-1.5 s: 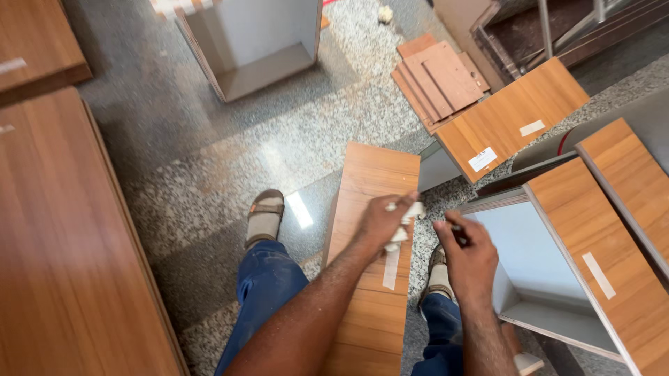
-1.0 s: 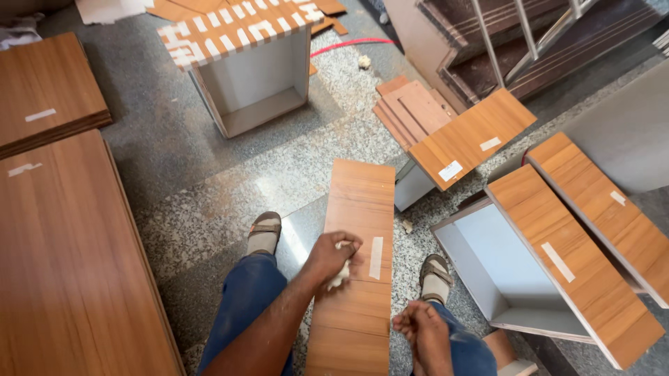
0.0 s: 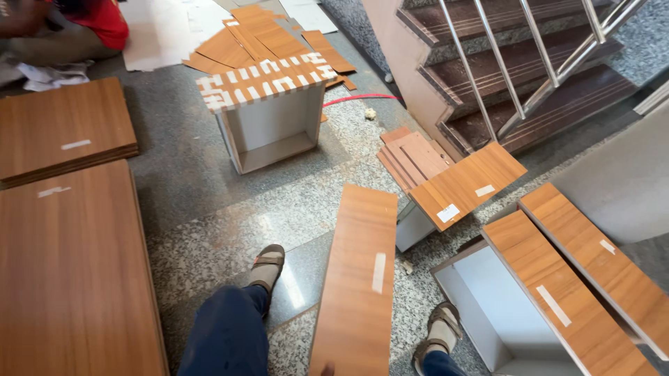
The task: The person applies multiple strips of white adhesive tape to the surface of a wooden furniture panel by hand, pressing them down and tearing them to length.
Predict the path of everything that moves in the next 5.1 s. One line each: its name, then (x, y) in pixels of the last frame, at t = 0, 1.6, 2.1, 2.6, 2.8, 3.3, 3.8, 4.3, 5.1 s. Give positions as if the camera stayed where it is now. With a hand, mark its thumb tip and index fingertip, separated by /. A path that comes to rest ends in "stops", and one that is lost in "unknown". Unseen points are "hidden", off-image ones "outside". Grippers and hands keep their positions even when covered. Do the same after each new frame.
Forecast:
wooden drawer with a single tape label: (358, 280) (543, 163) (531, 180) (501, 221) (501, 221) (501, 221) (501, 221) (501, 221) hidden
wooden drawer edged with many white tape strips: (270, 110) (270, 110) (351, 102) (334, 177) (327, 221) (357, 276) (343, 289) (364, 295) (370, 311)
crumpled wad of masking tape: hidden (258, 140) (261, 123) (327, 265) (332, 320) outside outside outside outside
left hand: (336, 291)/(333, 301) (245, 99)/(248, 117) (251, 92)/(252, 104) (319, 237)/(321, 237) (326, 291)/(334, 297) (364, 369)/outside outside outside outside
right hand: (386, 313)/(379, 332) (509, 357)/outside unknown

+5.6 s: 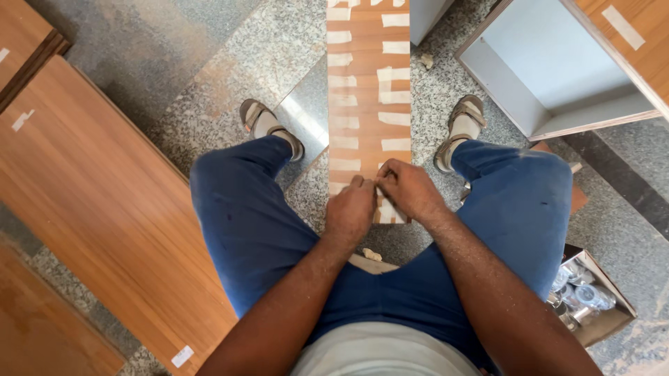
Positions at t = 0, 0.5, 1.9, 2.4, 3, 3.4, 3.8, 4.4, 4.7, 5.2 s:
small bunch of peeled white tape strips: hidden hidden hidden hidden (337, 159) (335, 163) (360, 184) (367, 202) (371, 211) (376, 224)
left hand: (371, 195)/(367, 192) (374, 209)/(366, 191) (357, 252)/(356, 242) (363, 185)/(358, 182) (355, 160)/(342, 164) (360, 167)/(338, 165) (371, 192)/(371, 186) (370, 209)/(377, 200) (378, 205)/(379, 198) (364, 246)/(365, 241)

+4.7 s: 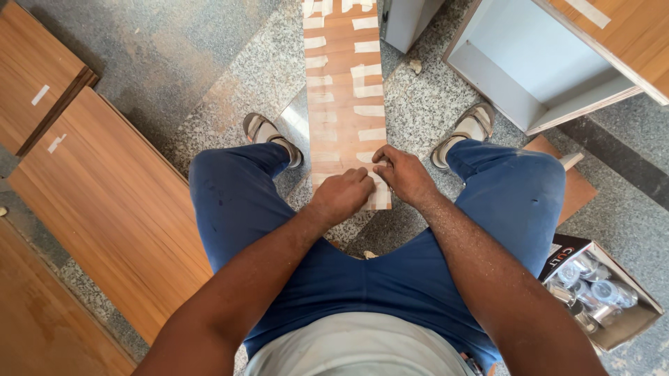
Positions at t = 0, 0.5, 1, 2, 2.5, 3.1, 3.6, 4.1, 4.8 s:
small bunch of peeled white tape strips: (361, 203) (368, 217) hidden hidden hidden hidden (366, 162) (356, 165) (366, 181)
left hand: (365, 195)/(366, 188) (356, 238)/(358, 234) (361, 208)/(358, 194) (351, 186)/(350, 174) (353, 185)/(354, 175) (369, 181)/(366, 159) (374, 167)/(370, 164) (364, 168)/(360, 167) (376, 189)/(382, 181)
right hand: (373, 169)/(378, 161) (375, 170)/(382, 167) (378, 172)/(386, 174) (386, 161)/(390, 157) (387, 163)/(391, 160) (383, 169)/(386, 164) (392, 169)/(400, 178) (394, 178)/(398, 181) (389, 182)/(403, 185)

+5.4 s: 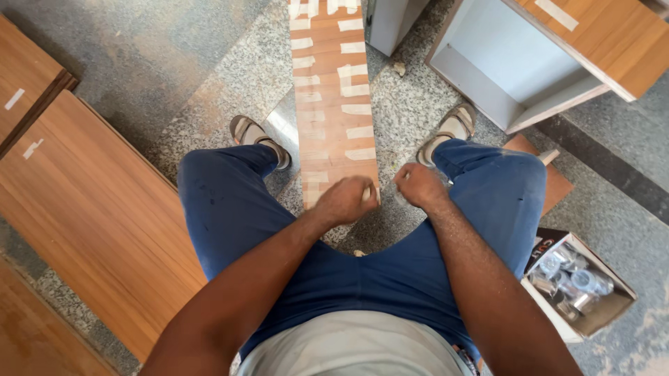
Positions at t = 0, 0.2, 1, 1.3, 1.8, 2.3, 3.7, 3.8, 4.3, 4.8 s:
small bunch of peeled white tape strips: (367, 193) (374, 207) hidden hidden hidden (377, 176) (298, 165) (316, 166) (348, 179) (288, 166)
left hand: (374, 201)/(369, 199) (372, 220)/(371, 216) (352, 201)/(350, 199) (351, 205)/(350, 203) (355, 200)/(348, 196) (390, 182)/(384, 186) (315, 161)/(304, 157) (333, 163)/(322, 151) (361, 172)/(364, 170) (301, 177)/(290, 165)
right hand: (397, 173)/(400, 175) (388, 193)/(391, 204) (387, 187)/(391, 186) (392, 175)/(395, 168) (385, 178)/(388, 169) (384, 195)/(387, 188) (396, 161)/(411, 163) (395, 151)/(410, 152) (364, 173)/(368, 171) (360, 178)/(353, 169)

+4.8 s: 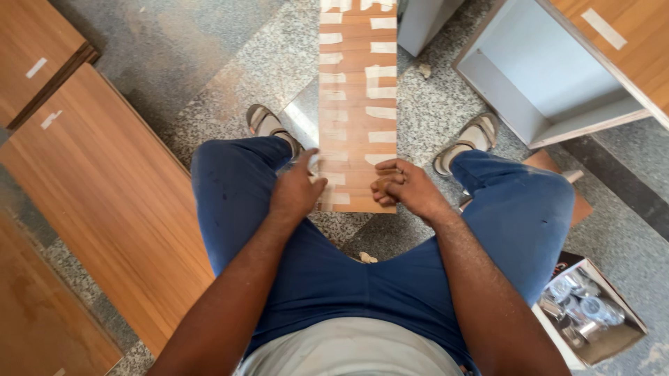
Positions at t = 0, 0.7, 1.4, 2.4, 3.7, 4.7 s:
small bunch of peeled white tape strips: (314, 164) (308, 165) (303, 166) hidden (336, 187) hidden
left hand: (326, 177)/(316, 163) (347, 183)/(336, 181) (313, 162)/(304, 157) (315, 168)/(312, 173) (343, 192)/(337, 185) (340, 248)/(341, 239)
right hand: (387, 183)/(380, 173) (383, 181)/(380, 179) (387, 178)/(383, 175) (392, 179)/(389, 176) (375, 187)/(374, 185) (378, 185)/(374, 186)

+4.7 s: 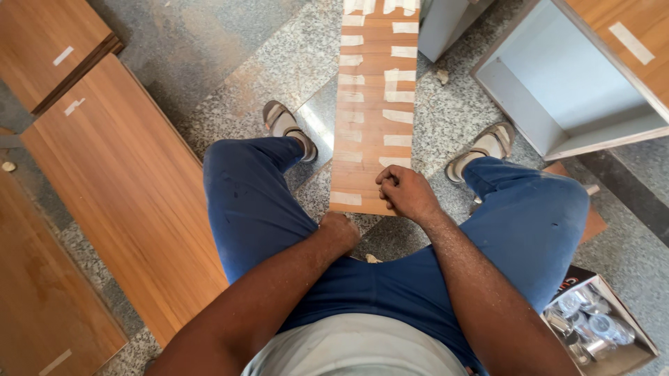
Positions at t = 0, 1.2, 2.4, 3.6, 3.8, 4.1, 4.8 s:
small bunch of peeled white tape strips: hidden (355, 195) (344, 193) (336, 192) (339, 194) (346, 193) (334, 188)
left hand: (344, 245)/(345, 236) (359, 204)/(348, 199) (357, 199)/(342, 189) (340, 193)/(329, 189) (348, 206)/(335, 197) (351, 204)/(340, 196) (338, 191)/(331, 187)

